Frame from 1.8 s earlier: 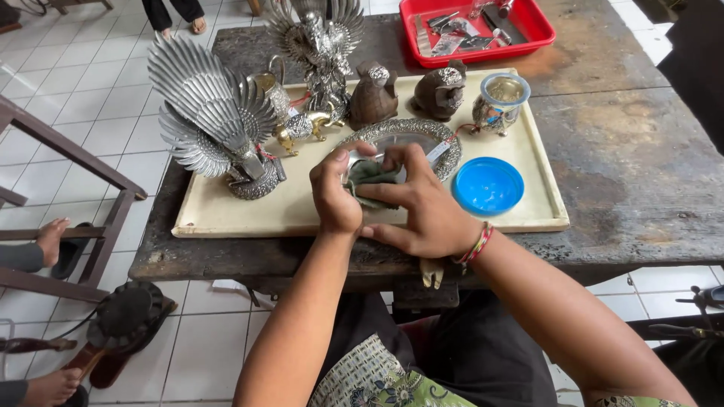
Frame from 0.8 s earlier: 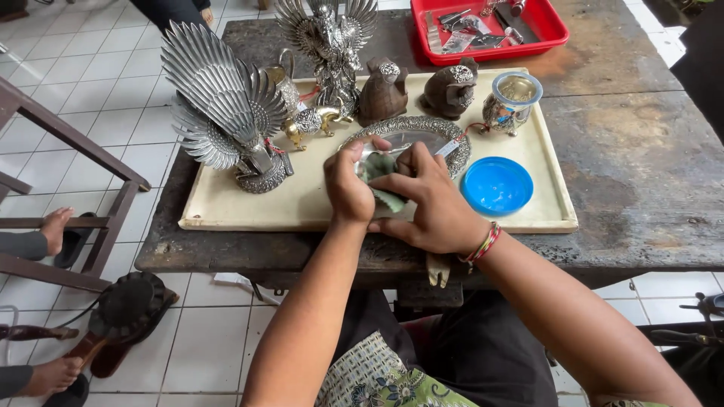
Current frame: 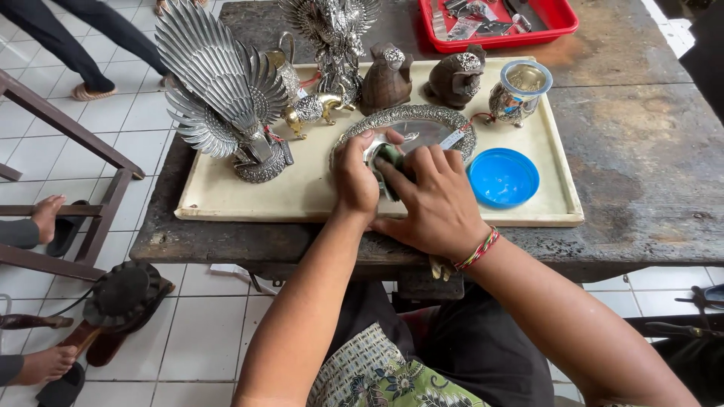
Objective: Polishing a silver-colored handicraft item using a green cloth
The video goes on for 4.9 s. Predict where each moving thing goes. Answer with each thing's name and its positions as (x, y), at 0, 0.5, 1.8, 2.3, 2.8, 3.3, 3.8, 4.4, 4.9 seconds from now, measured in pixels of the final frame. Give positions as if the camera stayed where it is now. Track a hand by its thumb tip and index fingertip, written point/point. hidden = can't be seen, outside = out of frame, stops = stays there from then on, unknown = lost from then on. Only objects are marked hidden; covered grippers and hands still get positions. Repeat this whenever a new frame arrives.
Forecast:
green polishing cloth: (387, 164) (396, 181) (393, 181) (389, 184) (390, 176) (402, 178) (398, 179) (477, 130) (495, 133)
left hand: (374, 134)/(403, 140) (379, 137)/(407, 144) (377, 136)/(406, 143) (377, 135)/(407, 141) (371, 133)/(401, 139) (373, 135)/(404, 140) (365, 133)/(393, 138) (359, 134)/(398, 130) (360, 132)/(371, 126)
right hand: (364, 225)/(377, 164) (370, 223)/(377, 175) (368, 225)/(379, 184) (368, 237)/(385, 191) (367, 233)/(393, 192) (377, 222)/(386, 188) (380, 214)/(396, 192) (449, 131)/(447, 118) (486, 127)/(487, 121)

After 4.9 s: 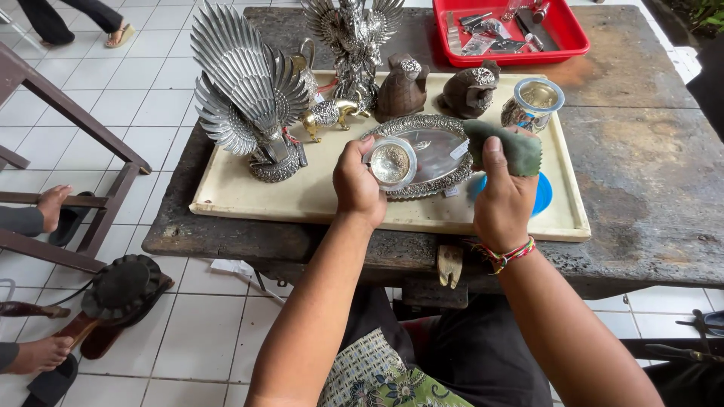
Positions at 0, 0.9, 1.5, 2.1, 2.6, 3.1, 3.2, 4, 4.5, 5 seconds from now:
green polishing cloth: (507, 147) (436, 148) (473, 141) (423, 143) (419, 148) (419, 147) (414, 159) (430, 155) (423, 149) (433, 153)
small round silver dish: (390, 163) (402, 156) (406, 158) (397, 157) (393, 157) (393, 160) (381, 152) (393, 158) (410, 175) (410, 178)
left hand: (375, 138)/(385, 133) (384, 128)/(395, 144) (387, 134)/(392, 149) (381, 132)/(394, 144) (378, 125)/(395, 143) (379, 133)/(394, 133) (364, 130)/(383, 133) (376, 134)/(387, 146) (391, 147)/(404, 156) (390, 128)/(401, 142)
right hand: (499, 140)/(500, 134) (401, 184)/(406, 119) (452, 142)/(451, 128) (417, 163)/(400, 123) (398, 185)/(403, 119) (385, 205)/(403, 122) (384, 221)/(398, 143) (427, 188)/(407, 143) (445, 153)/(412, 163) (451, 164)/(417, 173)

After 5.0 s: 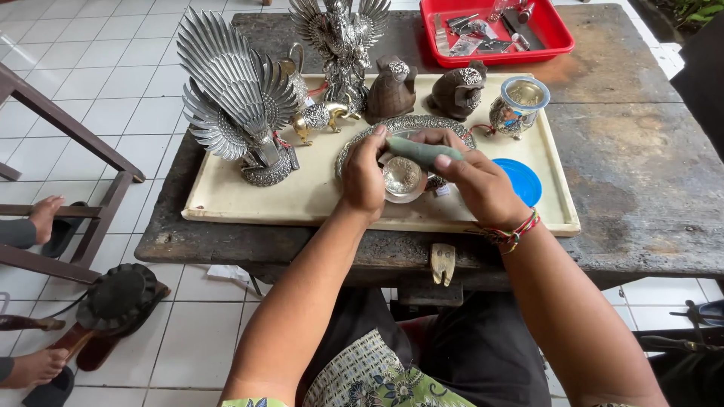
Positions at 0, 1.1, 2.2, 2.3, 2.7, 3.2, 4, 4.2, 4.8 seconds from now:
green polishing cloth: (423, 151) (434, 157) (432, 159) (424, 160) (426, 162) (429, 159) (434, 158) (428, 159) (437, 161)
small round silver dish: (402, 177) (408, 189) (407, 191) (407, 196) (413, 198) (410, 194) (409, 188) (419, 196) (413, 192)
left hand: (380, 129)/(392, 142) (379, 117)/(406, 171) (373, 121)/(401, 170) (384, 126)/(404, 176) (396, 115)/(417, 176) (382, 123)/(403, 169) (376, 120)/(403, 170) (396, 128)/(416, 178) (385, 124)/(404, 172)
right hand: (440, 162)/(408, 172) (440, 158)/(416, 164) (439, 161)/(427, 180) (425, 167)/(414, 182) (424, 170)/(421, 191) (431, 165)/(424, 186) (443, 159)/(431, 177) (423, 168)/(420, 191) (442, 163)/(434, 185)

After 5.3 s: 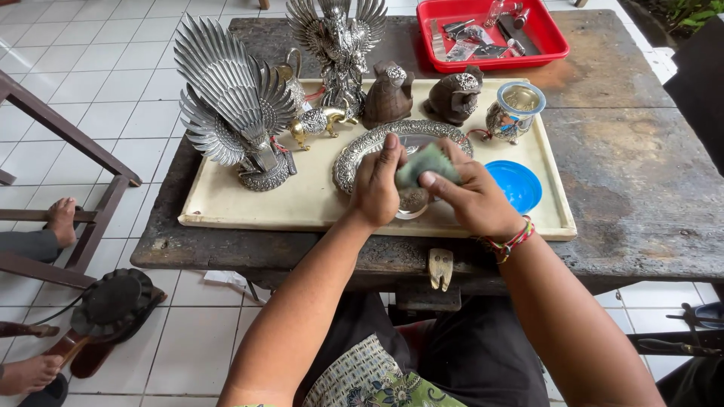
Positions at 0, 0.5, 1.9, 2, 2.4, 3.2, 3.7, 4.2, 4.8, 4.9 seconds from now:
green polishing cloth: (427, 166) (420, 167) (403, 156) (408, 150) (416, 145) (436, 156) (379, 193) (370, 171) (392, 171) (388, 180)
small round silver dish: (412, 201) (409, 202) (397, 186) (391, 178) (390, 170) (376, 168) (359, 165) (361, 166) stops
left hand: (391, 135)/(406, 181) (381, 137)/(399, 179) (373, 122)/(393, 146) (356, 124)/(385, 147) (371, 124)/(397, 136) (329, 118)/(383, 148) (311, 121)/(361, 150) (338, 121)/(379, 143) (328, 119)/(355, 159) (341, 115)/(360, 164)
right hand: (422, 176)/(419, 199) (421, 174)/(412, 195) (419, 158)/(379, 149) (422, 159)/(390, 138) (404, 154)/(388, 139) (425, 166)/(424, 152) (392, 205)/(372, 183) (368, 205)/(361, 156) (392, 193)/(386, 170) (388, 201)/(383, 167)

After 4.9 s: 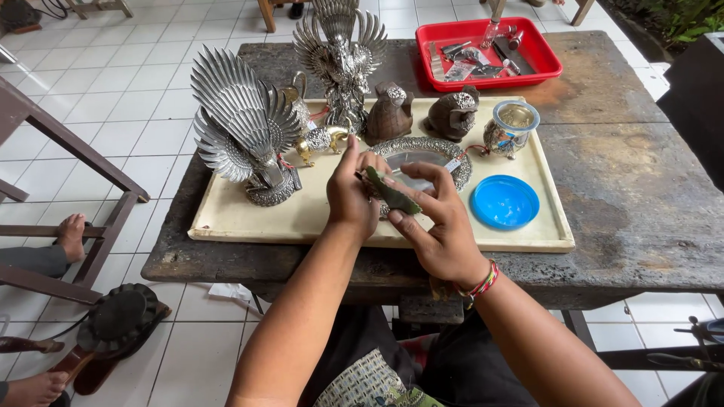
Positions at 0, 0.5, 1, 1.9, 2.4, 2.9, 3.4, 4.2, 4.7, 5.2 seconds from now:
green polishing cloth: (391, 192) (392, 191) (402, 186) (412, 163) (408, 171) (420, 180) (422, 198) (424, 181) (424, 173) (420, 172)
small round silver dish: (366, 183) hidden hidden (392, 178) (384, 174) (395, 178) (399, 180) (389, 179) stops
left hand: (347, 131)/(364, 177) (390, 134)/(400, 169) (367, 131)/(391, 181) (375, 121)/(396, 143) (368, 121)/(390, 140) (379, 127)/(405, 163) (394, 134)/(399, 164) (358, 123)/(381, 168) (365, 125)/(383, 171) (353, 125)/(377, 166)
right hand: (391, 212)/(386, 180) (398, 221)/(389, 179) (403, 219)/(399, 172) (390, 204)/(423, 196) (395, 200)/(399, 179) (403, 194)/(408, 186) (436, 193)/(424, 187) (409, 192)/(415, 193) (408, 187)/(410, 193) (408, 184)/(400, 183)

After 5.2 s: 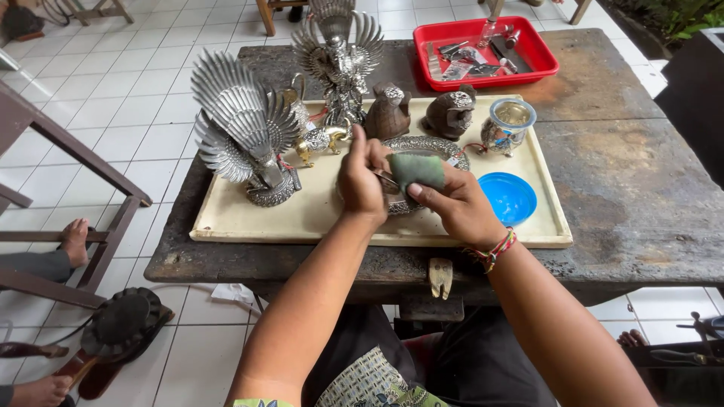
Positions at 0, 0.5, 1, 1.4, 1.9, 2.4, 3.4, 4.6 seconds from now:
green polishing cloth: (416, 171) (419, 170) (421, 172) (419, 169) (431, 171) (430, 167) (426, 181) (402, 177)
small round silver dish: (387, 181) (385, 177) (393, 177) (398, 179) (404, 181) (413, 171) hidden hidden
left hand: (350, 126)/(375, 166) (343, 125)/(373, 166) (367, 131)/(386, 170) (370, 135)/(391, 173) (377, 141)/(392, 152) (402, 144)/(406, 137) (409, 154)/(400, 162) (381, 141)/(389, 165)
right hand: (405, 182)/(398, 182) (408, 182)/(398, 173) (406, 184)/(401, 171) (403, 182)/(403, 174) (412, 173)/(413, 180) (410, 167)/(423, 186) (411, 205)/(411, 199) (387, 236)/(395, 190)

